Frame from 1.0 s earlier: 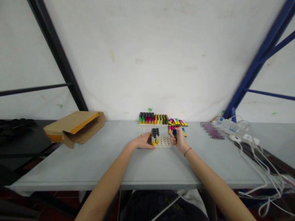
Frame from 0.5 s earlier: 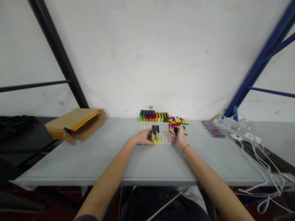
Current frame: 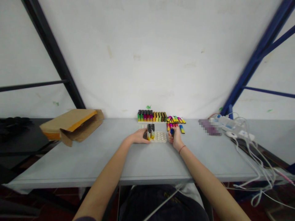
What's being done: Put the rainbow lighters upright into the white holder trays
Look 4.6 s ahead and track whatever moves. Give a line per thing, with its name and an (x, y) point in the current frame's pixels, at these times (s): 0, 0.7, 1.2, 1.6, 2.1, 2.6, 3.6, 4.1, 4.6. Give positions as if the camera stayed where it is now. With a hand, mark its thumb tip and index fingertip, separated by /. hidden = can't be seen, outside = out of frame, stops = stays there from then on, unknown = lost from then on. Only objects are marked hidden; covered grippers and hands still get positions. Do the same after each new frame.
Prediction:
blue and yellow lighter: (172, 131) (173, 132) (162, 127) (155, 135) (153, 136) stops
blue and yellow lighter: (182, 129) (182, 129) (182, 129) (182, 129) (182, 129) (183, 129) (170, 131) stops
right hand: (173, 126)/(172, 133) (173, 127)/(171, 133) (162, 129)/(161, 129) (155, 136)/(155, 131) (166, 130)/(161, 125) (184, 132)/(184, 129) (171, 126)/(169, 133) (169, 128)/(168, 132) (169, 129)/(168, 133)

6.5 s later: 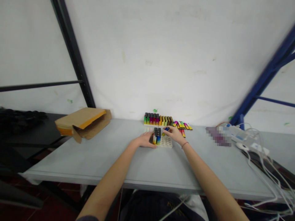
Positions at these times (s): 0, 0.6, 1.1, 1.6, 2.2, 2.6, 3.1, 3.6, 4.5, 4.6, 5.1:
right hand: (163, 131)/(163, 130) (163, 132)/(163, 130) (162, 134)/(163, 134) (165, 137)/(163, 132) (188, 137)/(186, 133) (183, 131)/(183, 127) (178, 126)/(176, 131) (180, 127)/(180, 135) (179, 129)/(180, 136) (179, 129)/(180, 136) (181, 128)/(181, 136)

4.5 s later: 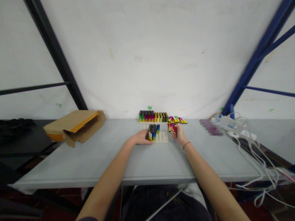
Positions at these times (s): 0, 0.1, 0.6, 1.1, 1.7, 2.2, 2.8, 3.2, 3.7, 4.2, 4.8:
red and yellow lighter: (175, 130) (175, 129) (176, 129) (169, 130) (159, 132) stops
red and yellow lighter: (176, 127) (176, 127) (176, 127) (176, 127) (176, 127) (176, 127) (176, 127) (176, 127) (177, 129) (172, 126) (170, 130)

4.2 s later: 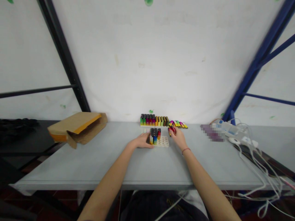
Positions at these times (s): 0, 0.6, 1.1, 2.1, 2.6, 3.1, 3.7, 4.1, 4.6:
red and yellow lighter: (173, 130) (171, 134) (172, 134) (173, 134) (174, 133) (171, 130) (161, 134) (160, 136) (159, 137)
right hand: (171, 130)/(171, 129) (170, 128)/(170, 135) (172, 128)/(172, 135) (171, 130)/(172, 136) (173, 128)/(174, 135) (170, 128)/(169, 131) (161, 134)/(162, 132) (160, 135)/(160, 132) (170, 130)/(167, 129)

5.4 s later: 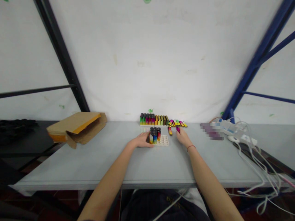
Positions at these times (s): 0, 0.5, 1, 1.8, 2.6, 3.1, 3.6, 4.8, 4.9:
magenta and yellow lighter: (178, 130) (173, 132) (170, 133) (172, 133) (176, 132) (172, 128) (162, 135) (159, 138) (159, 138)
right hand: (176, 132)/(175, 132) (172, 126)/(171, 133) (169, 130)/(169, 134) (171, 128)/(171, 132) (174, 126)/(175, 132) (169, 127)/(168, 129) (160, 134)/(162, 131) (182, 128)/(181, 123) (182, 128)/(180, 125)

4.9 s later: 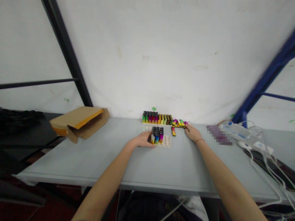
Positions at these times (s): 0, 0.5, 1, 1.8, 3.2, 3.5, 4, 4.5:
white and yellow lighter: (187, 124) (189, 127) (186, 133) hidden (183, 134) (183, 135) (177, 134) (164, 139)
purple and yellow lighter: (185, 124) (186, 129) (183, 135) stops
purple and yellow lighter: (183, 123) (184, 127) (181, 136) stops
green and yellow lighter: (180, 123) (180, 123) (177, 132) stops
right hand: (186, 130)/(184, 126) (185, 132)/(184, 129) (180, 140)/(178, 136) unknown

